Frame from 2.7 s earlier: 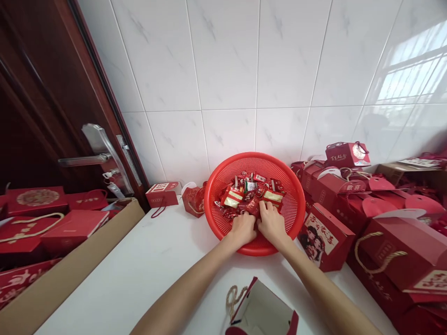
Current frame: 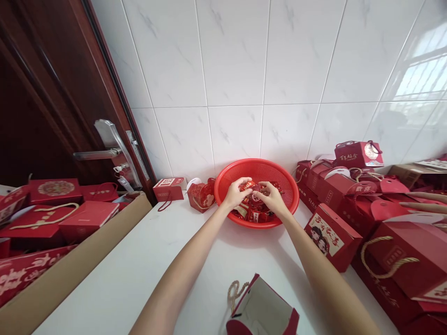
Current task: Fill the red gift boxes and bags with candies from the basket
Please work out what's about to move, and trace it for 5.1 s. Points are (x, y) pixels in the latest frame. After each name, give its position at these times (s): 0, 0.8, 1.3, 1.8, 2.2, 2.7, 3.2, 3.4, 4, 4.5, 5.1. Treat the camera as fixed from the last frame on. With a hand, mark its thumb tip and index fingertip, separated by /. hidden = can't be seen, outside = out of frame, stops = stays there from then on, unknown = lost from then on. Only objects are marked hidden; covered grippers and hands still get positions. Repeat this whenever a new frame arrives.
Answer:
handful of red wrapped candies: hidden hidden (267, 190) (273, 186) (278, 185) (284, 184) (282, 187) (282, 186) (280, 190) (273, 199) (275, 192)
left hand: (251, 190)/(253, 180) (248, 199)/(255, 189) (250, 192)/(254, 185) (256, 195)/(259, 194) (257, 194)/(261, 192) (266, 213)/(277, 212) (272, 209)/(277, 209) (265, 187)/(267, 189) (271, 198)/(271, 194) (264, 222)/(278, 201) (260, 192)/(263, 184)
right hand: (254, 191)/(256, 185) (261, 193)/(259, 194) (264, 183)/(267, 187) (272, 186)/(277, 184) (277, 182)/(282, 183) (287, 177)/(287, 180) (281, 181)/(282, 182) (281, 181)/(282, 183) (276, 183)/(280, 185) (268, 186)/(270, 189) (272, 183)/(276, 185)

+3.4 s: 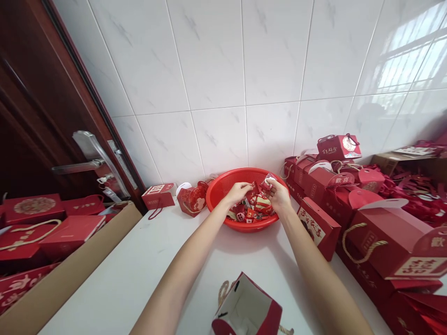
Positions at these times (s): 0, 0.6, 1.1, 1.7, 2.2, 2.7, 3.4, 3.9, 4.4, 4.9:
red gift box with gold emblem and tan rope handles: (247, 308) (247, 308) (247, 308) (247, 308) (247, 308) (247, 308) (249, 331) (241, 270) (240, 276) (241, 275)
handful of red wrapped candies: (267, 185) (266, 189) (261, 198) (261, 191) (261, 192) (261, 192) (247, 202) (236, 218) (223, 240) (235, 244)
left hand: (253, 187)/(256, 188) (259, 197)/(258, 193) (252, 221)/(266, 200) (248, 192)/(251, 184) (247, 187)/(247, 183) (245, 200)/(246, 198) (228, 278)/(245, 284) (237, 264)/(236, 250) (226, 280)/(239, 251) (225, 279)/(242, 235)
right hand: (267, 180)/(268, 182) (262, 183)/(267, 184) (255, 185)/(258, 188) (258, 183)/(262, 185) (257, 185)/(261, 185) (257, 180)/(259, 182) (245, 196)/(244, 194) (230, 217)/(240, 221) (218, 247)/(229, 246) (237, 243)/(238, 247)

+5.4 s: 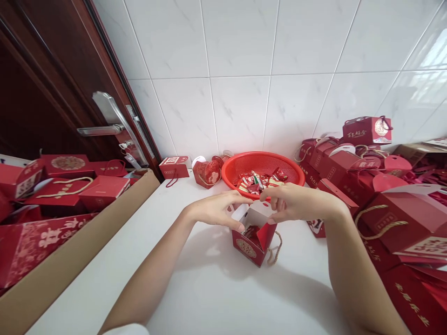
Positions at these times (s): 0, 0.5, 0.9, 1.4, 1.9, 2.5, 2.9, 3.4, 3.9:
red gift box with gold emblem and tan rope handles: (254, 236) (253, 237) (253, 237) (245, 232) (242, 232) (261, 227) (326, 198) outside (413, 180)
left hand: (246, 232)/(257, 204) (250, 230)/(250, 222) (253, 230)/(259, 218) (245, 227)/(239, 217) (239, 222)/(249, 210) (253, 228)/(266, 171) (222, 229)/(250, 177) (237, 205)/(252, 183) (237, 199)/(248, 185)
right hand: (268, 221)/(261, 206) (267, 220)/(268, 213) (268, 229)/(268, 222) (267, 228)/(274, 230) (263, 208)/(261, 203) (258, 199)/(271, 208) (410, 104)/(407, 127) outside (425, 143)/(429, 147)

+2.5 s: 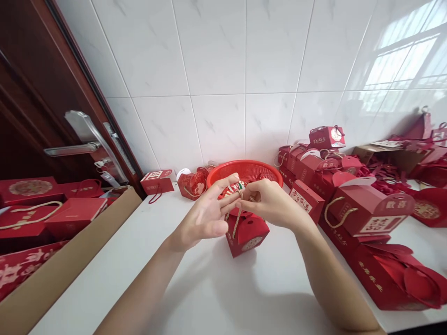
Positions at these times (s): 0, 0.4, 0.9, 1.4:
red gift box with gold emblem and tan rope handles: (247, 231) (296, 196) (440, 156) (364, 174)
left hand: (230, 226)/(242, 178) (202, 228)/(225, 184) (217, 210)/(229, 189) (219, 205)/(227, 191)
right hand: (239, 203)/(251, 210) (328, 124)/(330, 138) (431, 109)/(427, 114) (364, 146)/(367, 149)

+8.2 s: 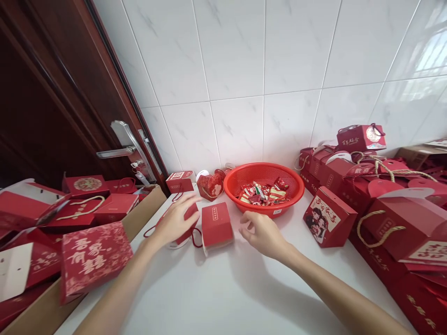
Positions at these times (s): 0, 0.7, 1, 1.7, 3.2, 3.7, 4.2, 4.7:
red gift box with white interior: (217, 228) (225, 229) (249, 230) (265, 248) (267, 245) stops
handful of red and white wrapped candies: hidden hidden hidden hidden (269, 185) (260, 182) stops
left hand: (200, 209)/(203, 201) (215, 215)/(222, 205) (233, 206)/(241, 205) (246, 253)/(245, 224) (254, 203)/(262, 202) (263, 183)/(261, 177) (264, 174)/(265, 183) (265, 190)/(267, 178)
right hand: (244, 230)/(241, 228) (238, 257)/(230, 244) (257, 224)/(280, 242) (282, 255)/(278, 225) (269, 183)/(271, 185) (262, 185)/(265, 188) (263, 183)/(264, 187) (262, 187)/(265, 185)

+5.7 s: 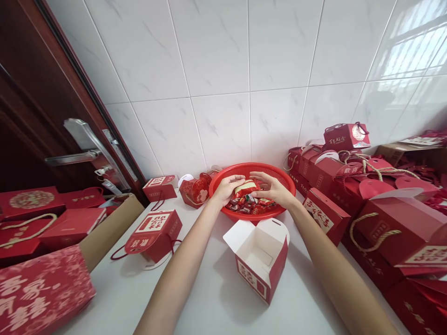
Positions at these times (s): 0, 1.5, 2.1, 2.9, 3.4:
handful of red and white wrapped candies: (253, 188) (271, 178) (265, 176) stops
left hand: (249, 179)/(245, 177) (245, 175)/(243, 182) (254, 179)/(255, 188) (252, 189)/(249, 187) (247, 188)/(247, 184)
right hand: (251, 194)/(249, 176) (267, 169)/(269, 172) (263, 173)/(267, 172) stops

